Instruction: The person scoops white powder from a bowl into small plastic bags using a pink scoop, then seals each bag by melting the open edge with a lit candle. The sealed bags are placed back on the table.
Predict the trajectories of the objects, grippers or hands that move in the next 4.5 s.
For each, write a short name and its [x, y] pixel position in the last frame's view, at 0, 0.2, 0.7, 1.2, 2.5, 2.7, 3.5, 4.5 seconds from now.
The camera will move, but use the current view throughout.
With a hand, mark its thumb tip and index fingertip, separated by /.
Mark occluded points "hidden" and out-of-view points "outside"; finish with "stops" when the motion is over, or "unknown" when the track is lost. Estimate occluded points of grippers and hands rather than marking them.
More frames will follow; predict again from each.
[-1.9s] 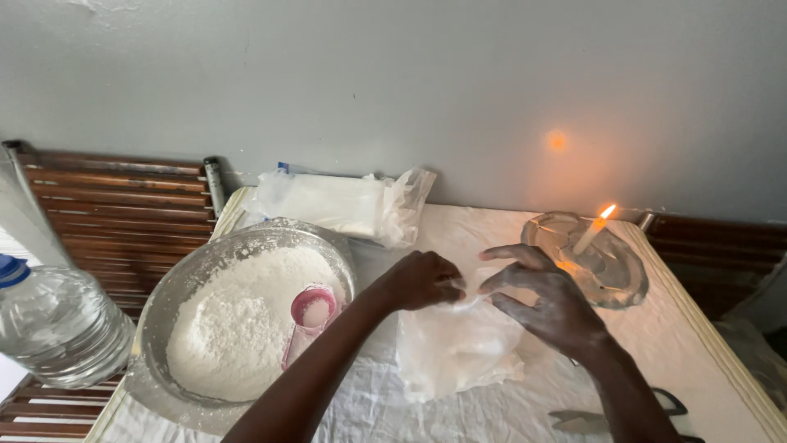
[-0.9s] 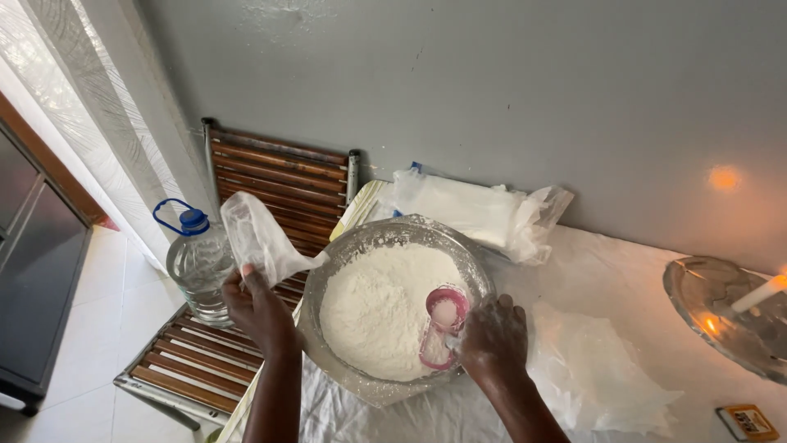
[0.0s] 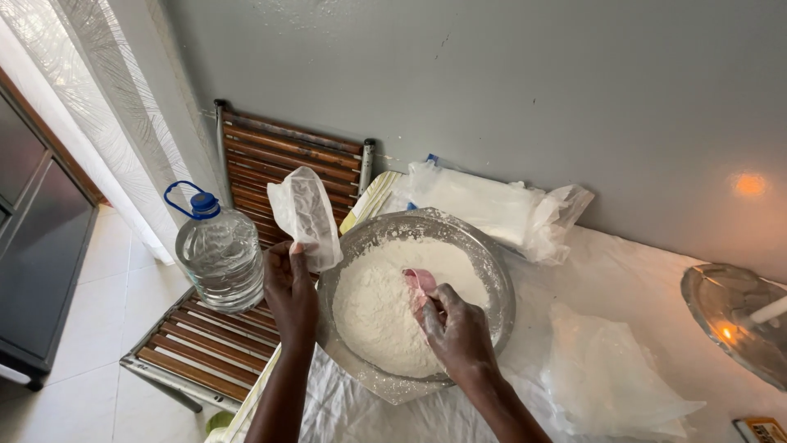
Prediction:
small translucent plastic bag: [306, 218] [309, 215] [394, 250] [431, 255] [439, 241] [426, 235] [423, 215] [423, 233]
pink plastic scoop: [421, 289] [423, 296] [471, 259] [493, 240] [487, 208] [502, 213] [449, 311] [449, 311]
left hand: [295, 247]/[299, 246] [304, 244]/[307, 244] [378, 222]/[380, 219] [430, 209]/[433, 207] [448, 184]/[451, 183] [429, 176]/[429, 176] [422, 152]/[421, 151] [432, 172]/[407, 168]
right hand: [426, 305]/[426, 304] [432, 302]/[427, 304] [504, 261]/[491, 264] [529, 233]/[515, 238] [503, 215]/[503, 217] [537, 206]/[532, 211] [473, 220]/[473, 218] [455, 190]/[456, 189]

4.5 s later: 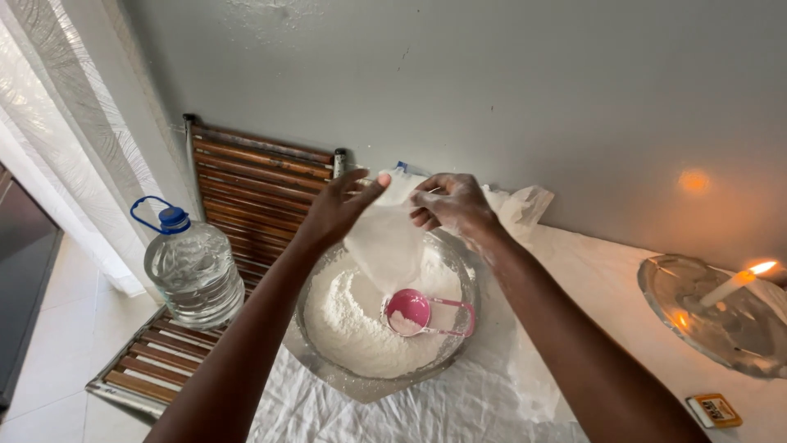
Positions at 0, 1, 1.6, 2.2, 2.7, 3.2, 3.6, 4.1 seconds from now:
small translucent plastic bag: [387, 237] [357, 217] [370, 220] [367, 215] [349, 220] [349, 224] [358, 228] [365, 226]
left hand: [390, 178]/[370, 175] [356, 188]/[353, 195] [363, 193]/[357, 197] [373, 190]/[368, 194] [350, 191]/[343, 212] [322, 275]/[349, 209] [362, 194]/[373, 199] [361, 201]/[357, 194]
right hand: [415, 195]/[417, 193] [387, 254]/[392, 232] [409, 245]/[413, 224] [418, 241]/[412, 205] [398, 228]/[399, 220] [392, 241]/[389, 235] [389, 230]/[375, 236] [416, 224]/[416, 205]

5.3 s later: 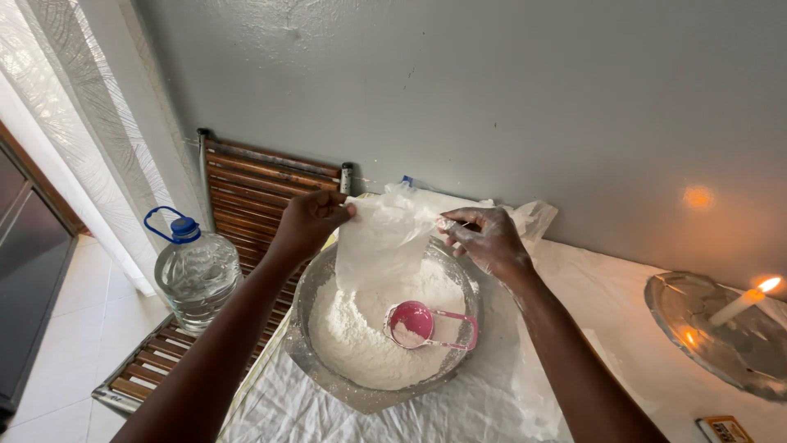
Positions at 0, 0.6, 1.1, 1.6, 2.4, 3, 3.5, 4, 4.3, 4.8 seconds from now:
small translucent plastic bag: [381, 240] [386, 243] [381, 250] [384, 254] [386, 268] stops
left hand: [356, 210]/[350, 201] [352, 219]/[353, 209] [366, 213]/[364, 209] [379, 217]/[379, 208] [374, 224]/[374, 221] [384, 228]/[385, 222] [380, 226]/[382, 220] [372, 226]/[378, 221] [374, 235]/[375, 225] [369, 233]/[372, 228]
right hand: [447, 229]/[442, 217] [452, 216]/[452, 213] [425, 222]/[424, 212] [425, 223]/[424, 208] [422, 227]/[423, 226] [416, 235]/[414, 226] [415, 234]/[409, 225] [423, 237]/[421, 230] [416, 237]/[414, 229] [413, 240]/[408, 229]

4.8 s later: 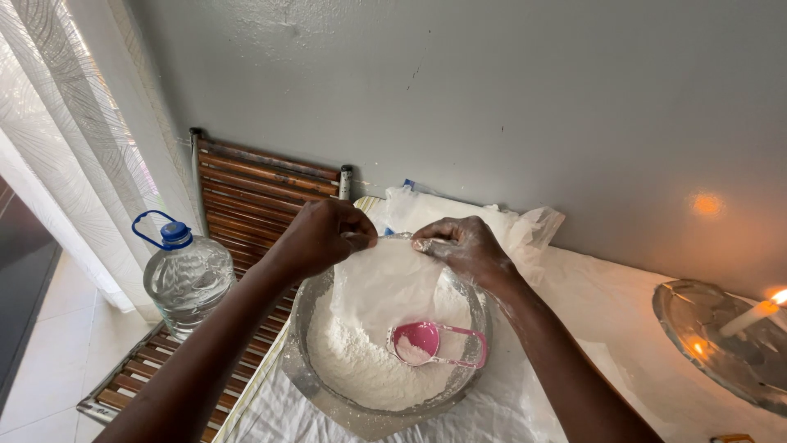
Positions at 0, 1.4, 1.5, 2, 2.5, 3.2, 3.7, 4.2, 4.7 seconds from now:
small translucent plastic bag: [385, 283] [488, 268] [536, 274] [755, 356] [756, 346] [740, 334] [747, 336] [758, 341] outside
left hand: [373, 244]/[375, 239] [477, 223]/[470, 217] [527, 229]/[520, 220] [725, 305]/[712, 302] [721, 307]/[711, 307] [714, 297]/[706, 297] [719, 299]/[708, 300] [723, 302]/[714, 303] outside/[770, 299]
right hand: [419, 251]/[413, 239] [556, 256]/[552, 245] [613, 264]/[606, 255] outside outside outside outside outside outside

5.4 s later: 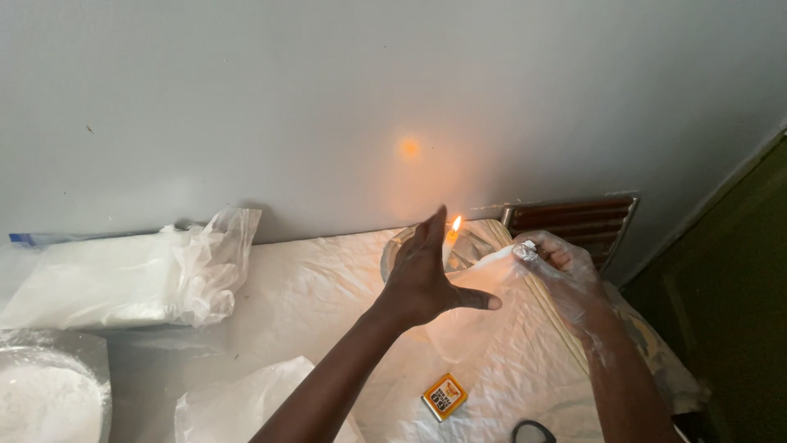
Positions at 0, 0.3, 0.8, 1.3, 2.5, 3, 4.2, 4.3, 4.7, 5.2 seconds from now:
small translucent plastic bag: [480, 295] [480, 299] [460, 299] [454, 295] [448, 269] [448, 271] [468, 301] [464, 318] [457, 332] [446, 339]
left hand: [502, 310]/[443, 211] [483, 280]/[444, 204] [454, 270]/[457, 266] [445, 265]/[447, 255] [428, 244]/[426, 251] [431, 245]/[426, 250] [496, 307]/[428, 202] [486, 304]/[425, 203] [472, 319]/[415, 212] [430, 326]/[427, 306]
right hand: [514, 249]/[508, 239] [508, 254]/[503, 244] [500, 251]/[489, 240] [470, 263]/[469, 255] [478, 228]/[477, 231] [477, 229]/[476, 233] [488, 259]/[483, 252] [486, 266]/[483, 259] [483, 281]/[478, 273] [490, 291]/[484, 282]

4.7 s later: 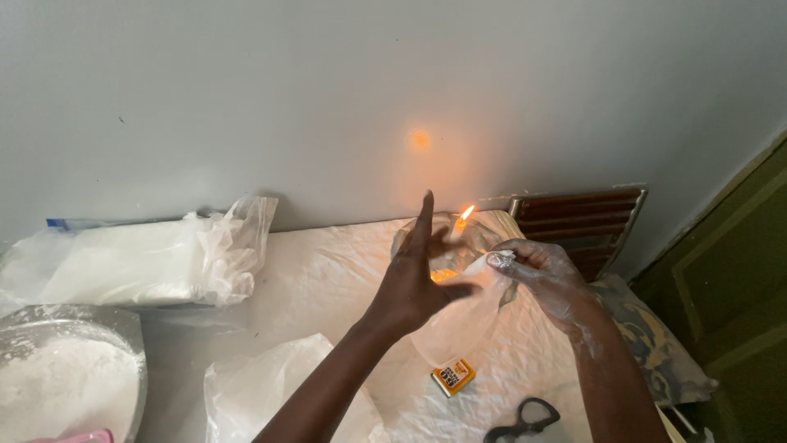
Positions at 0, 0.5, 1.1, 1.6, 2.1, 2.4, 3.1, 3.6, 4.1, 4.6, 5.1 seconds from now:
small translucent plastic bag: [465, 310] [454, 315] [205, 318] outside outside outside outside outside [20, 334] [8, 352] outside
pink plastic scoop: [76, 437] [76, 437] [76, 437] [76, 437] [76, 437] outside outside [27, 410] [3, 297] outside outside
left hand: [479, 294]/[425, 195] [439, 302]/[437, 284] [120, 267]/[132, 226] outside outside outside outside outside outside outside outside
right hand: [490, 262]/[485, 255] [496, 272]/[491, 264] [282, 246]/[279, 240] outside/[22, 342] outside outside/[93, 437] outside [60, 390]/[68, 396] [7, 281]/[22, 291] outside [7, 358]/[13, 370]

